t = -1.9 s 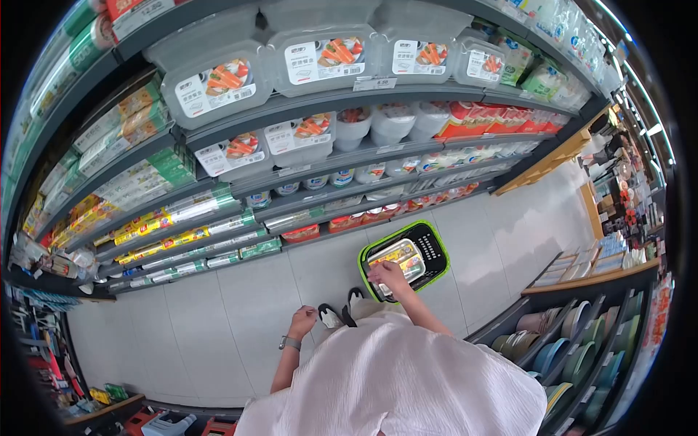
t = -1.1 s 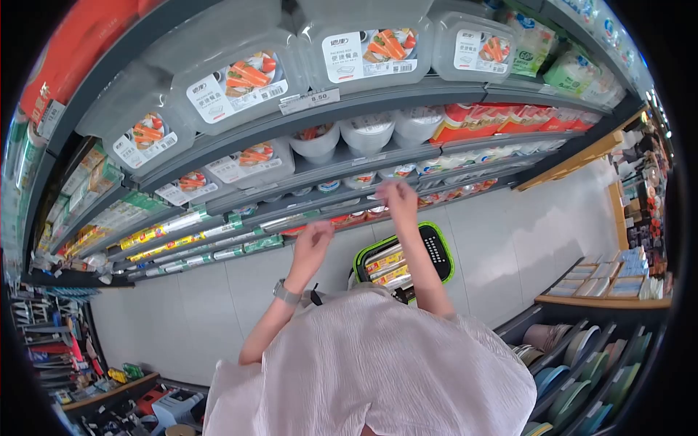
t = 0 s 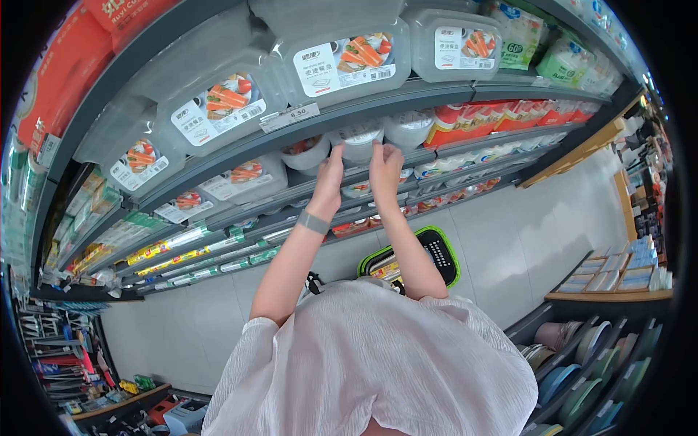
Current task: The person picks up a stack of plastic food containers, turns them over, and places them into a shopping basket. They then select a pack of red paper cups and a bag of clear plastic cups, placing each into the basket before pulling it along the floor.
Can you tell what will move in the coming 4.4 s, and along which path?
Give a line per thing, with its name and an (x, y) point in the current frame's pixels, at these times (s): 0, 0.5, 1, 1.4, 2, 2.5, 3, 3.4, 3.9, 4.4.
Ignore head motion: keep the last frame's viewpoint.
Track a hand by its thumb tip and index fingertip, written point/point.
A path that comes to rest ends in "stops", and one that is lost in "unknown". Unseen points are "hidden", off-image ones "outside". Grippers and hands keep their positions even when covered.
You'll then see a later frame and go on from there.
stack of round plastic food containers: (357, 142) (359, 141) (361, 141) (367, 185) (330, 234) (271, 256) (241, 268) (229, 272) (222, 278) (217, 280)
left hand: (342, 144)/(342, 154) (345, 145)/(348, 148) (346, 152)/(350, 146) (341, 203)/(350, 194) (306, 246)/(302, 229) (250, 282)/(227, 259) (217, 296)/(195, 269) (205, 299)/(187, 271) (204, 304)/(181, 276) (202, 306)/(177, 279)
right hand: (377, 142)/(385, 146) (372, 138)/(378, 141) (380, 140)/(380, 139) (388, 209)/(404, 194) (359, 234)/(356, 221) (297, 254)/(296, 246) (261, 273)/(265, 259) (244, 282)/(251, 267) (235, 288)/(241, 275) (232, 291)/(236, 276)

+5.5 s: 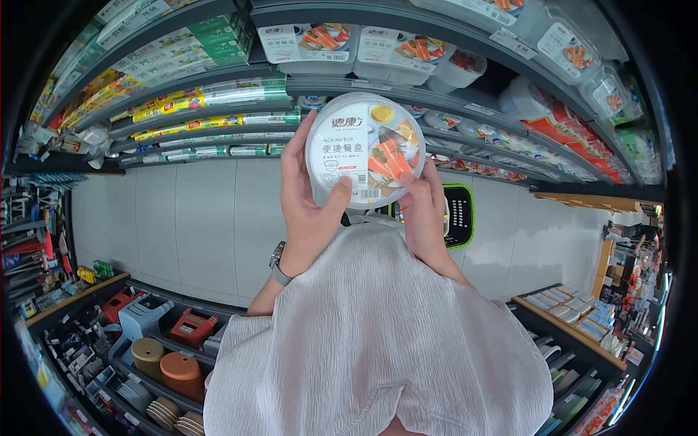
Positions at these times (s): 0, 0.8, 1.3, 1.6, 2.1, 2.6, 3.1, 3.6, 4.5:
stack of round plastic food containers: (365, 150) (368, 149) (367, 147) (368, 147) (366, 147) (359, 141) (334, 155) (340, 155) (347, 160)
left hand: (348, 177)/(311, 121) (343, 186)/(315, 123) (343, 184)/(316, 120) (342, 185)/(317, 121) (381, 201)/(323, 120) (376, 197)/(309, 112) (288, 137)/(324, 135) (306, 142)/(328, 140) (340, 194)/(315, 143)
right hand: (404, 172)/(402, 158) (407, 170)/(401, 160) (408, 167)/(400, 157) (409, 166)/(401, 156) (407, 168)/(400, 157) (425, 164)/(394, 161) (401, 176)/(370, 159) (401, 163)/(382, 149) (369, 177)/(383, 151)

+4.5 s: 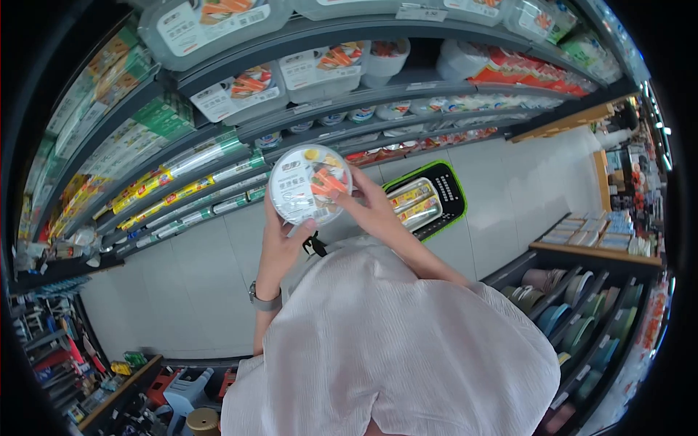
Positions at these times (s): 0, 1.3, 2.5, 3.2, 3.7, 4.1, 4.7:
stack of round plastic food containers: (311, 185) (436, 199) (446, 175) stops
left hand: (313, 220)/(276, 182) (435, 194)/(432, 182) (398, 209)/(393, 210) (362, 209)/(359, 210) (327, 210)/(323, 209) (310, 191)/(310, 188) (299, 130)/(296, 117)
right hand: (333, 195)/(339, 165) (449, 199)/(446, 202) (436, 230)/(430, 233) (445, 228)/(439, 231) (427, 182)/(421, 185) (386, 166)/(380, 170) (383, 110)/(377, 110)

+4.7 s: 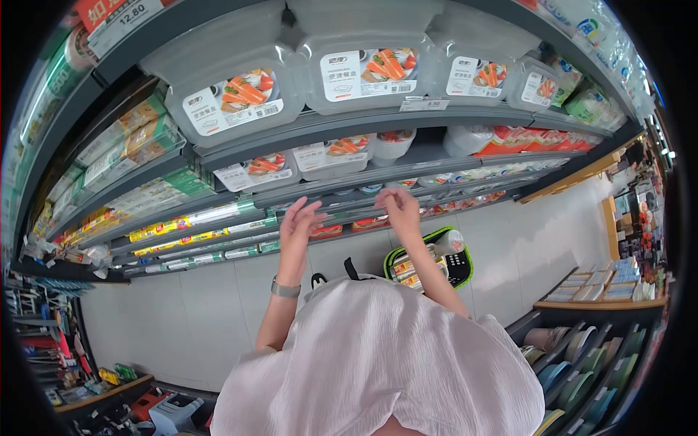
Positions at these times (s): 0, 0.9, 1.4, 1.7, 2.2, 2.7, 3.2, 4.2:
stack of rectangular plastic food containers: (256, 172) (256, 172) (256, 172) (256, 169) (254, 170) (252, 175) (251, 182) (364, 236)
left hand: (307, 213)/(306, 199) (222, 209)/(210, 199) (233, 186)/(210, 162) (237, 184)/(213, 160) (233, 186)/(208, 160) (225, 187)/(205, 168) (230, 207)/(203, 187) (343, 242)/(322, 213)
right hand: (386, 195)/(380, 194) (301, 204)/(306, 172) (283, 205)/(302, 168) (280, 204)/(299, 164) (277, 203)/(295, 166) (281, 197)/(297, 172) (276, 210)/(291, 182) (397, 261)/(408, 253)

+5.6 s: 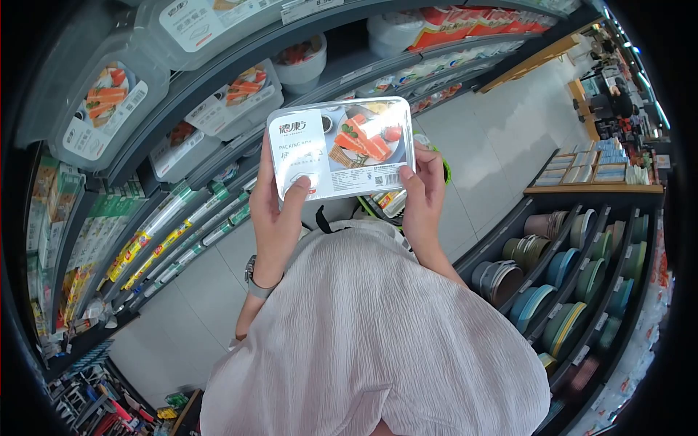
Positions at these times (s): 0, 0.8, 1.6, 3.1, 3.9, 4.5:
stack of rectangular plastic food containers: (340, 149) (331, 153) (336, 153) (313, 162) (317, 160) (320, 159)
left hand: (303, 180)/(268, 136) (293, 187)/(259, 143) (327, 207)/(265, 140) (288, 194)/(264, 144) (292, 191)/(266, 142) unknown
right hand: (401, 169)/(408, 154) (391, 172)/(400, 157) (408, 153)/(395, 152) (380, 152)/(372, 154) stops

